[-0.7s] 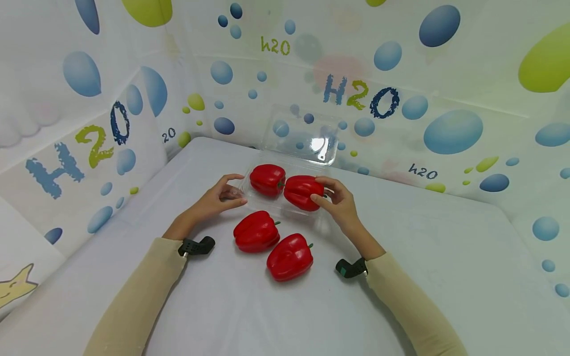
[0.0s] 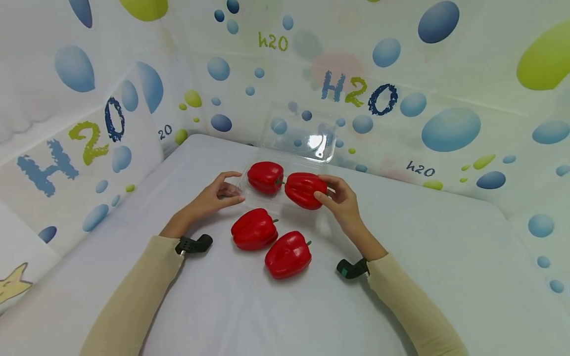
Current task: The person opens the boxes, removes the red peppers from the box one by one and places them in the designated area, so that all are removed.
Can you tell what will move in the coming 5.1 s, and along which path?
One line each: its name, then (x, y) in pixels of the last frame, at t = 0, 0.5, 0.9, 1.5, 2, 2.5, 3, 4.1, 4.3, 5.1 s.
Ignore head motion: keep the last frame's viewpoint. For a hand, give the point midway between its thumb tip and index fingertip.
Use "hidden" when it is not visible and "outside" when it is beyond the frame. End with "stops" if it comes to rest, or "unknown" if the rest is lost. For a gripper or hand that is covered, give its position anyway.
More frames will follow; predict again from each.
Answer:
red bell pepper: (305, 190) (309, 191) (310, 193) (316, 195) (320, 198) (324, 202) (327, 214) (326, 229) (326, 231) (326, 237)
right hand: (308, 185) (312, 186) (314, 188) (320, 190) (325, 193) (329, 197) (331, 207) (328, 222) (328, 224) (327, 229)

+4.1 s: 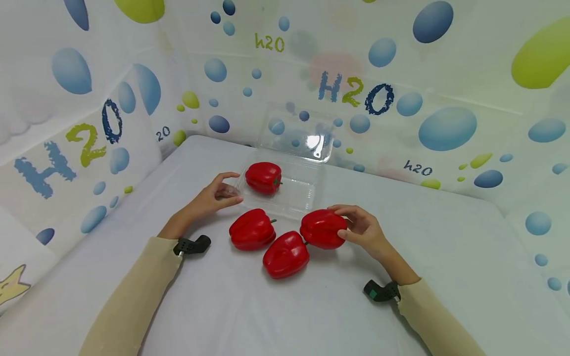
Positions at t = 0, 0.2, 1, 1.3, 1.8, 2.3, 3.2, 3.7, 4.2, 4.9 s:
red bell pepper: (323, 228) (323, 231) (323, 236) (323, 237) (324, 234) (321, 237) stops
right hand: (325, 221) (325, 223) (324, 228) (324, 227) (326, 228) (325, 230) (325, 228) (326, 223) (324, 217) (314, 209)

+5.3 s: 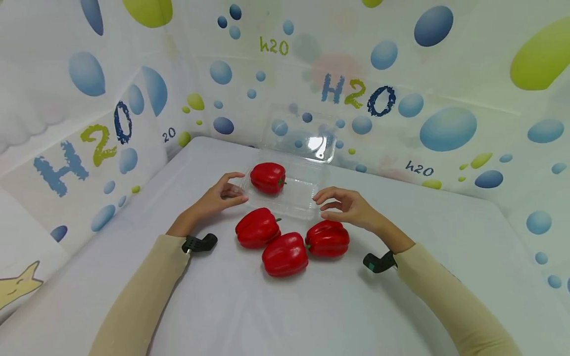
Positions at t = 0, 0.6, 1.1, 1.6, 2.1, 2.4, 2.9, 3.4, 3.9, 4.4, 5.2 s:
right hand: (310, 209) (304, 206) (301, 203) (296, 194) (290, 186) (285, 183) (281, 176) (276, 171) (271, 165) (267, 166) (263, 173)

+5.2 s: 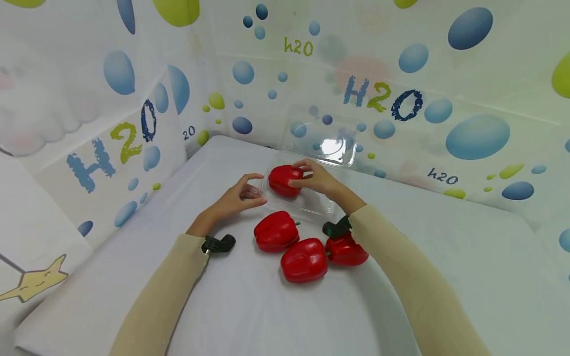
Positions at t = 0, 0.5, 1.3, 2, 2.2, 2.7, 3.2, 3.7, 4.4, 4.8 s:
red bell pepper: (286, 181) (287, 181) (288, 184) (286, 187) (287, 186) (293, 185) (302, 182) (312, 183) (326, 187) (335, 188)
right hand: (282, 175) (284, 178) (285, 179) (284, 182) (285, 181) (293, 179) (303, 176) (314, 178) (329, 181) (339, 182)

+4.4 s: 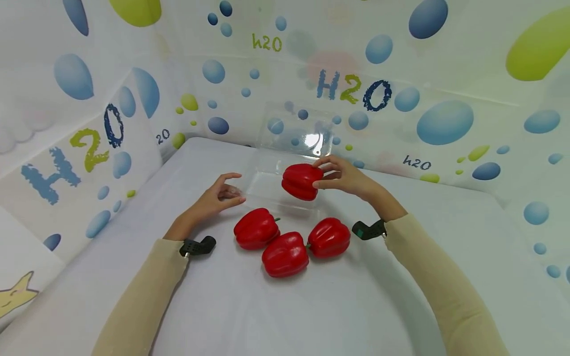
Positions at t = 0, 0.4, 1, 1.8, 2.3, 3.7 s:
red bell pepper: (302, 181) (310, 182) (322, 184) (336, 191) (345, 196) (346, 211)
right hand: (305, 175) (314, 176) (325, 179) (340, 187) (349, 192) (348, 206)

